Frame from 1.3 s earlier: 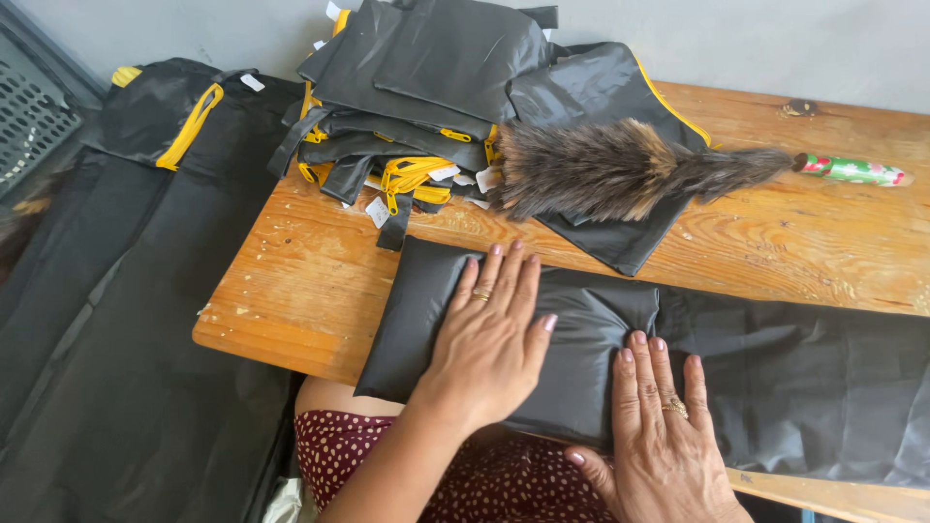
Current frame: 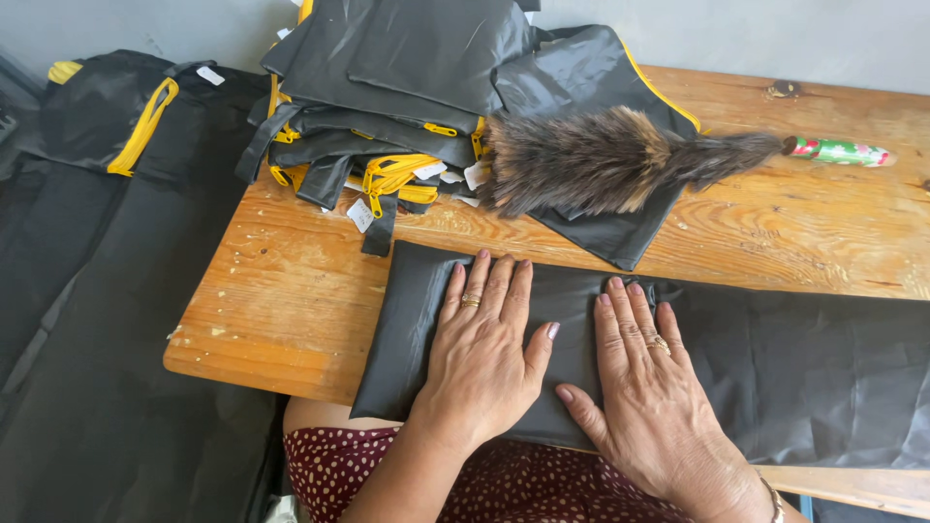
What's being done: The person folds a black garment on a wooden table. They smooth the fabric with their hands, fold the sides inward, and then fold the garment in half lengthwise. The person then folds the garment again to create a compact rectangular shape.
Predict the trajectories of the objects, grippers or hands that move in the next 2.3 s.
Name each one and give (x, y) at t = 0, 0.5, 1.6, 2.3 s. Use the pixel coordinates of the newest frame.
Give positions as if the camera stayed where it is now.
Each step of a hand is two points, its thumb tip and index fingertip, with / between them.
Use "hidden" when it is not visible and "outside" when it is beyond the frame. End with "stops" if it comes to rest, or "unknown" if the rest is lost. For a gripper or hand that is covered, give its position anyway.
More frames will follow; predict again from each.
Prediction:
long folded black garment: (676, 363) (671, 365) (721, 371) (663, 369)
left hand: (553, 327)/(526, 261) (554, 326)/(525, 263) (638, 352)/(598, 274) (689, 372)/(614, 283)
right hand: (558, 392)/(601, 299) (560, 392)/(601, 301) (570, 397)/(606, 306) (604, 421)/(622, 336)

